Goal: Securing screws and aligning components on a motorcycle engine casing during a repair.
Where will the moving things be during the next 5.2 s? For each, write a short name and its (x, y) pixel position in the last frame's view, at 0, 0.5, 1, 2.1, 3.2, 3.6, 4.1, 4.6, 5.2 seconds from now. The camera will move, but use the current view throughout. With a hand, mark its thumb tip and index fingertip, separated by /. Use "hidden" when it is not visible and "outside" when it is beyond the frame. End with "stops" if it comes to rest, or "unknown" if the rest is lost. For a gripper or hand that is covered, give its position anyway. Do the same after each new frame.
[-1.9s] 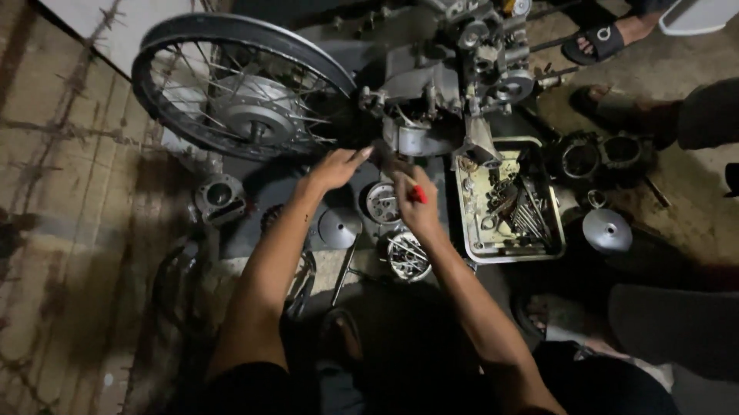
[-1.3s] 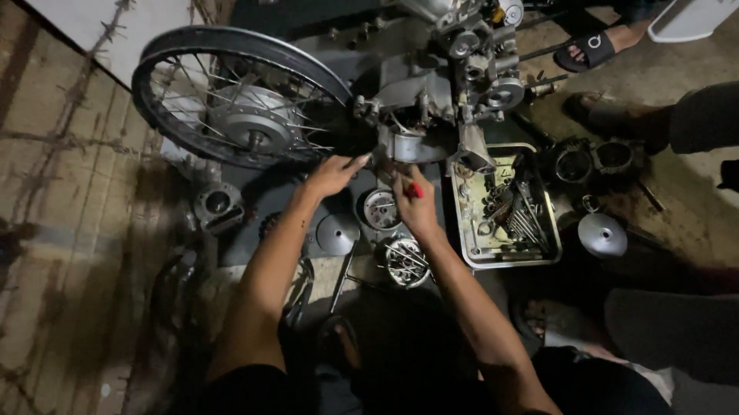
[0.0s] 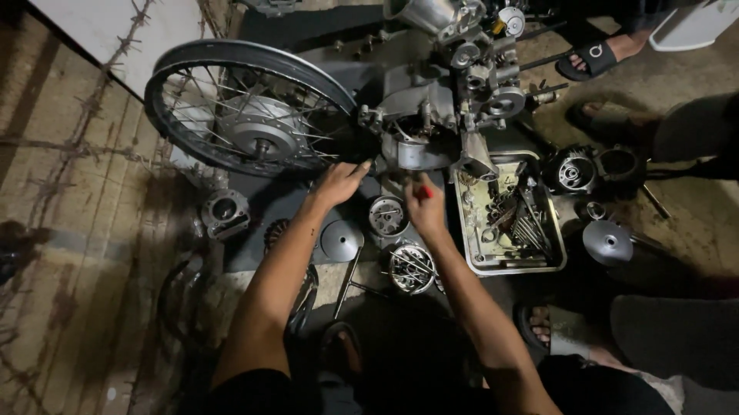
wooden brush with red-tipped handle: (411, 182) (423, 171) (418, 169) (424, 148) (421, 159) (441, 168) (445, 163) (436, 173) (436, 182)
right hand: (403, 189)/(405, 186) (420, 173)/(415, 171) (411, 178)/(412, 180) (412, 156)/(415, 160) (419, 181)/(421, 164) (433, 169)/(435, 163) (439, 163)/(435, 158) (430, 178)/(428, 171) (428, 180)/(427, 184)

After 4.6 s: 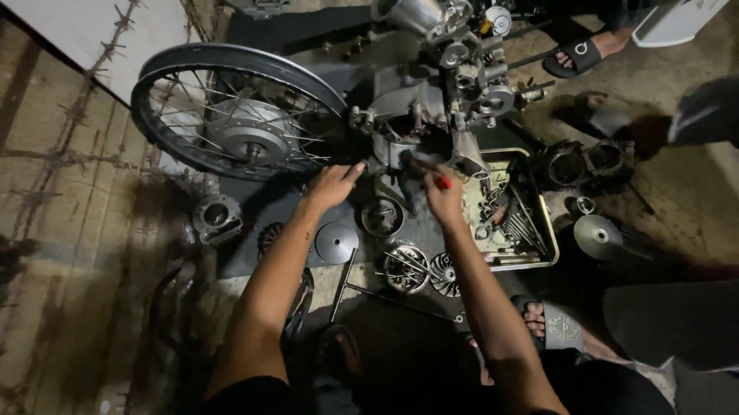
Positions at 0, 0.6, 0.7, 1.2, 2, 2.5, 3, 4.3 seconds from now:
right hand: (422, 178)/(420, 171) (420, 179)/(420, 183) (431, 171)/(427, 177) (423, 185)/(420, 191) (412, 190)/(410, 182) (431, 182)/(426, 158) (427, 189)/(433, 158) (400, 177)/(424, 147)

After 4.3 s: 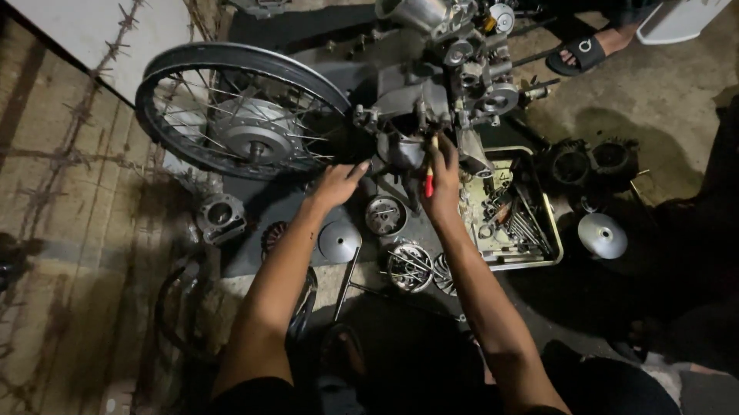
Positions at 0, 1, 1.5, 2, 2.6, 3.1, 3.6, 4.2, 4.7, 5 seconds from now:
wooden brush with red-tipped handle: (432, 164) (431, 162) (408, 160) (409, 161) (408, 163) (444, 163) stops
right hand: (404, 174)/(429, 144) (419, 150)/(427, 140) (397, 159)/(389, 138) (400, 157)/(396, 143) (401, 161)/(398, 148) (434, 172)/(437, 153) (428, 169)/(436, 149) (434, 178)/(435, 152) (436, 174)/(435, 160) (431, 165)/(433, 157)

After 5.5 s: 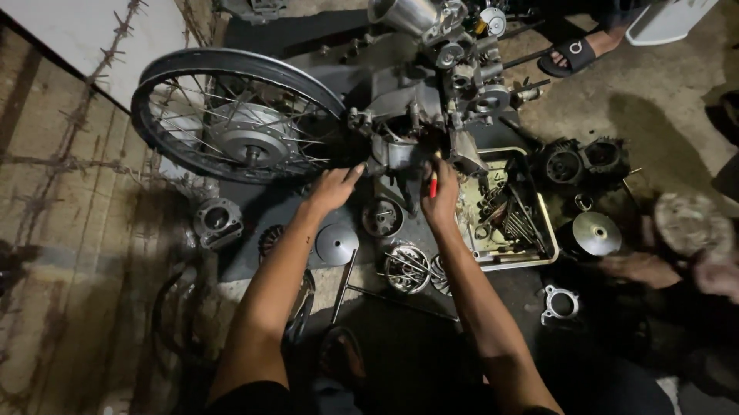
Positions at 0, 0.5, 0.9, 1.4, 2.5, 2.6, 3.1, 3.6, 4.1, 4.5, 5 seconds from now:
wooden brush with red-tipped handle: (435, 167) (432, 167) (415, 164) (410, 159) (412, 165) (424, 166) (427, 159) (408, 158) (417, 149) (412, 147) (415, 157)
left hand: (362, 167)/(358, 188) (360, 167)/(359, 184) (361, 166)/(358, 185) (362, 167)/(358, 187) (361, 167)/(358, 188) (362, 168)/(359, 188) (361, 169)/(358, 190) (363, 167)/(356, 193) (363, 167)/(355, 196) (365, 167)/(359, 181) (363, 165)/(354, 168)
right hand: (426, 176)/(431, 158) (426, 184)/(430, 159) (412, 187)/(413, 161) (404, 169)/(402, 152) (411, 178)/(407, 165) (426, 178)/(425, 164) (411, 158)/(411, 148) (400, 168)/(400, 160) (410, 154)/(408, 153) (405, 155)/(406, 160) (403, 164)/(405, 167)

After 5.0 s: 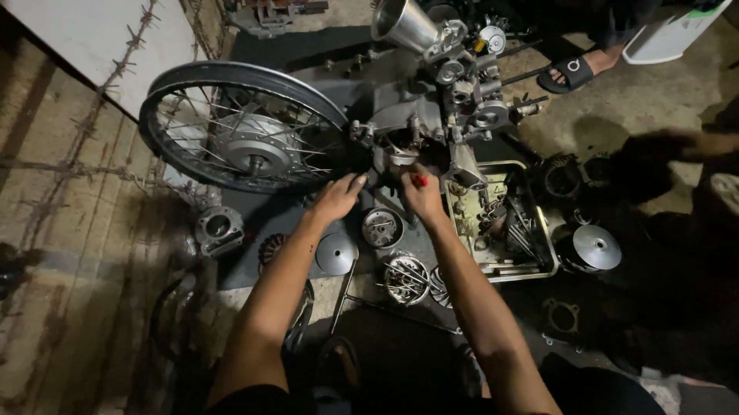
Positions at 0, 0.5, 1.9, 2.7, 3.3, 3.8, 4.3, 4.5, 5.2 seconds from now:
wooden brush with red-tipped handle: (415, 168) (422, 165) (415, 179) (412, 181) (417, 189) (423, 191) (441, 191) (420, 194) (427, 190)
right hand: (403, 175)/(405, 178) (411, 169)/(412, 170) (413, 183)/(409, 175) (404, 184)/(404, 174) (412, 197)/(411, 192) (424, 197)/(423, 192) (429, 193)/(434, 181) (412, 199)/(411, 195) (416, 189)/(418, 181)

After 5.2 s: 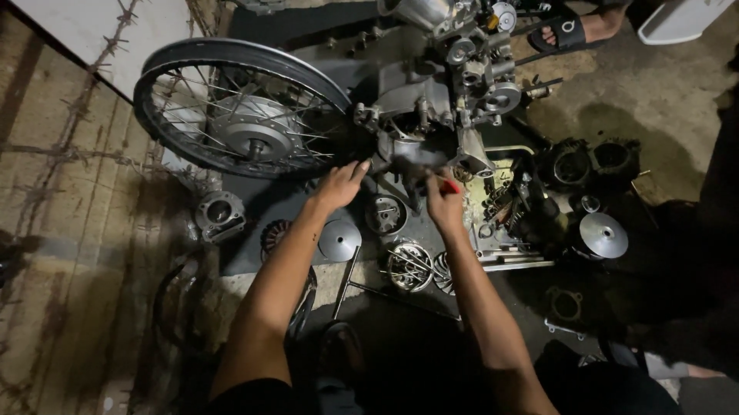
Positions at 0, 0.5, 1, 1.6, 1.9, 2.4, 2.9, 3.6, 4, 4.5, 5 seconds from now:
wooden brush with red-tipped handle: (434, 176) (432, 179) (430, 182) (454, 219) (467, 224) (461, 224) stops
long silver bolt: hidden hidden hidden hidden hidden hidden hidden hidden hidden (387, 232) (397, 216)
left hand: (368, 162)/(358, 167) (367, 161)/(356, 165) (370, 162)/(361, 166) (367, 161)/(358, 174) (366, 165)/(356, 185) (373, 181)/(354, 186) (376, 202)/(360, 193) (365, 209)/(358, 204) (358, 213)/(354, 213) (375, 213)/(365, 211) (397, 202)/(391, 208)
right hand: (423, 176)/(424, 167) (420, 176)/(415, 183) (424, 181)/(424, 176) (447, 218)/(444, 221) (470, 221)/(465, 220) (472, 219)/(474, 225) (422, 240)/(419, 234) (393, 275)/(397, 268) (393, 268)/(393, 270) (395, 242)/(391, 234) (397, 225)/(392, 224)

